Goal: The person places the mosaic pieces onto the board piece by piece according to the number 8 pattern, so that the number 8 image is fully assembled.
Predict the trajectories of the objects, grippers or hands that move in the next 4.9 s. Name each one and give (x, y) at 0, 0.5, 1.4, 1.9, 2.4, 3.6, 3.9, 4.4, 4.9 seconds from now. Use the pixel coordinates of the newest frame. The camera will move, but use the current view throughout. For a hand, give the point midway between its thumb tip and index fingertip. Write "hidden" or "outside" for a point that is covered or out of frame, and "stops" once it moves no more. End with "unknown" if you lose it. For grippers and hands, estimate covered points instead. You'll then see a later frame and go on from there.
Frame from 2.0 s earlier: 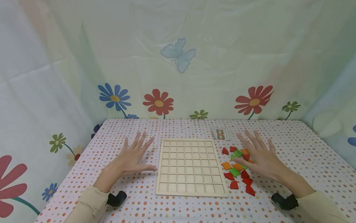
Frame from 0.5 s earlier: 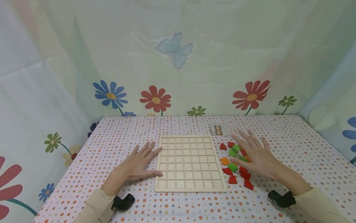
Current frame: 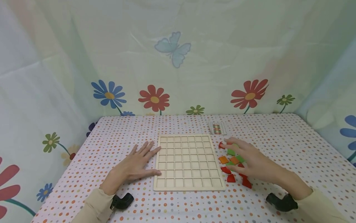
red quarter-circle mosaic piece: (226, 170) (226, 170) (225, 169) (228, 168) (199, 146) (180, 142) (178, 143) stops
right hand: (232, 158) (230, 173) (232, 173) (230, 169) (206, 147) (188, 141) (185, 140) stops

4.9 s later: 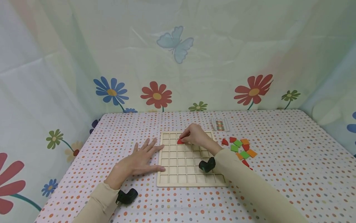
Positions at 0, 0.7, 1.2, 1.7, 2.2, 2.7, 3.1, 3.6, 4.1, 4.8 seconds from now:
right hand: (188, 140) (193, 141) (218, 162) (241, 176) (241, 176) (241, 165) (240, 161) (245, 162) stops

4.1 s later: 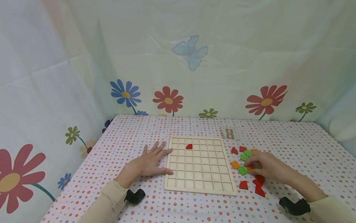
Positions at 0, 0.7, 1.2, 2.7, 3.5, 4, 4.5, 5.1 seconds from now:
orange square mosaic piece: (250, 168) (253, 170) (247, 163) (196, 146) stops
right hand: (254, 170) (257, 171) (253, 164) (203, 145) (202, 144) (206, 145) (232, 172) (251, 189)

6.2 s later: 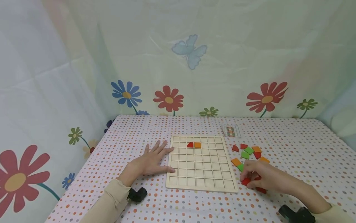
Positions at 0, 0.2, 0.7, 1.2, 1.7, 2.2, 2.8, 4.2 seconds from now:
red quarter-circle mosaic piece: (246, 181) (246, 182) (247, 179) (238, 169) (221, 154) (216, 149) (206, 144) (205, 145)
right hand: (252, 185) (252, 185) (251, 183) (244, 174) (227, 158) (222, 150) (212, 142) (210, 144)

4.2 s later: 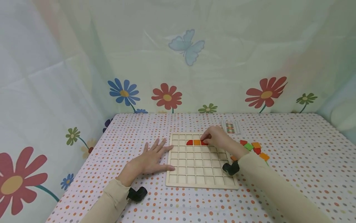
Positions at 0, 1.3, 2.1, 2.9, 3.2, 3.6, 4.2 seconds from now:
green square mosaic piece: (242, 164) (242, 164) (242, 164) (241, 164) (241, 165) (242, 166) (230, 157)
right hand: (210, 141) (249, 173) (247, 168) (248, 166) (248, 166) (249, 169) (235, 156)

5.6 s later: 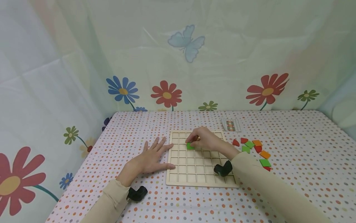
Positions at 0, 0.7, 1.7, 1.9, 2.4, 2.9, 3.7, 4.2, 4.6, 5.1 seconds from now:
green square mosaic piece: (265, 163) (265, 163) (265, 163) (265, 163) (265, 163) (264, 161) (264, 161) (265, 162) (263, 161) (239, 152)
right hand: (196, 145) (196, 145) (196, 146) (202, 148) (253, 158) (270, 163) (271, 163) (272, 163) (269, 162) (244, 152)

